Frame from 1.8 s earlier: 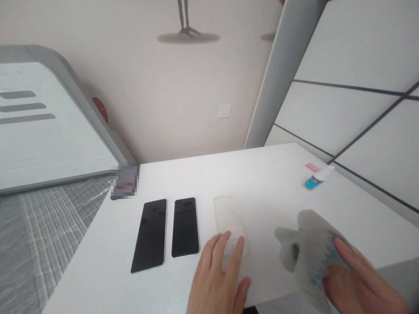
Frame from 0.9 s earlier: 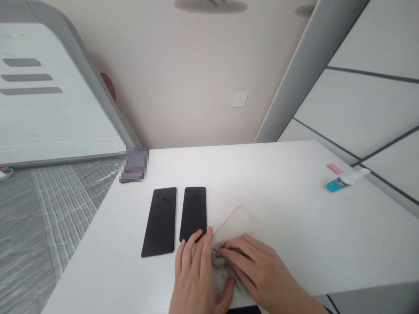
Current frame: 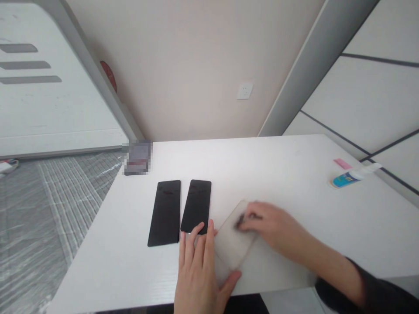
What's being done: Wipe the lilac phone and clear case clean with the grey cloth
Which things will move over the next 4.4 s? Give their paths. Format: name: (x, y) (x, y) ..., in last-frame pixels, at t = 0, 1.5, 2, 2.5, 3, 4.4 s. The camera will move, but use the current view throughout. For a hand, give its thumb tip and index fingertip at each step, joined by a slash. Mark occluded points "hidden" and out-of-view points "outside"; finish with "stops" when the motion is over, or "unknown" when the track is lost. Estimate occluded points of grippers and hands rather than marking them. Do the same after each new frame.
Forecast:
grey cloth: (242, 222) (296, 188) (228, 227) (221, 226) (228, 237) (228, 242)
clear phone case: (236, 235) (276, 209) stops
lilac phone: (197, 206) (204, 213) (223, 244) (225, 241) (226, 239) (220, 252)
left hand: (224, 262)/(211, 223) (205, 237)/(208, 222) (205, 276)/(206, 234) (209, 272)/(203, 224) (209, 271)/(201, 226) (213, 266)/(204, 231)
right hand: (239, 228)/(237, 243) (304, 196)/(290, 193) (232, 238)/(222, 238) (220, 236)/(212, 237) (233, 241)/(225, 239) (238, 253)/(224, 247)

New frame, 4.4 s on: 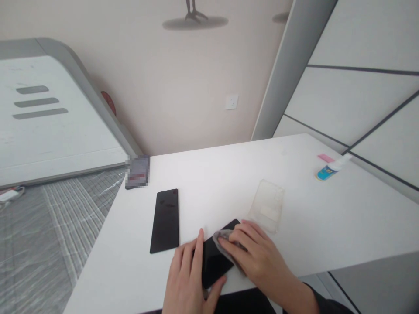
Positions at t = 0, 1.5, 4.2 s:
right hand: (232, 249)/(221, 246) (217, 244)/(217, 253) (216, 277)/(214, 237)

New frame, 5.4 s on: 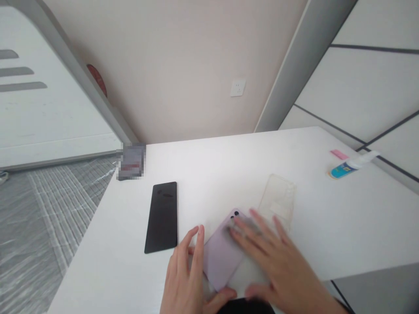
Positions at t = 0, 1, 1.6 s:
grey cloth: (244, 231) (243, 232) (234, 262)

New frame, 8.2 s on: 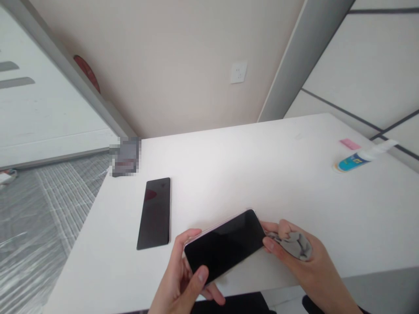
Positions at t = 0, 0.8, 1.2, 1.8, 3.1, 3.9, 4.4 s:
grey cloth: (293, 244) (284, 216) (213, 243) (239, 209) (260, 218) (220, 233) (208, 233)
clear phone case: (226, 248) (235, 237) (237, 227) (229, 244) (228, 257) (220, 236) (218, 240)
lilac phone: (226, 246) (235, 235) (236, 227) (229, 242) (228, 255) (219, 238) (216, 242)
left hand: (195, 255)/(196, 234) (219, 263)/(211, 232) (223, 263)/(205, 225) (226, 264)/(208, 230) (214, 281)/(209, 247) (214, 264)/(200, 232) (214, 264)/(191, 230)
right hand: (262, 234)/(283, 253) (277, 218)/(269, 200) (220, 289)/(210, 238) (234, 288)/(229, 228) (273, 243)/(255, 223) (228, 271)/(215, 239) (208, 294)/(200, 238)

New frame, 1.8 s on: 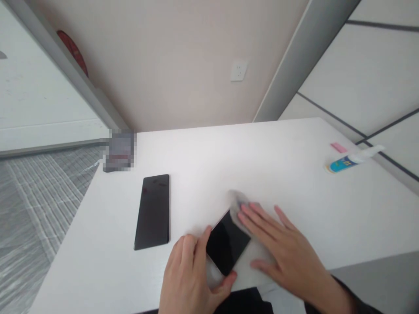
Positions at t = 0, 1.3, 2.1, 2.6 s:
grey cloth: (240, 208) (259, 216) (221, 231) (208, 231)
clear phone case: (229, 242) (228, 254) (220, 234) (218, 239)
lilac phone: (229, 240) (228, 252) (218, 237) (217, 241)
left hand: (227, 262)/(208, 228) (213, 279)/(210, 246) (213, 262)/(200, 231) (213, 263)/(193, 229)
right hand: (235, 285)/(231, 227) (270, 240)/(255, 221) (229, 269)/(217, 238) (208, 293)/(200, 237)

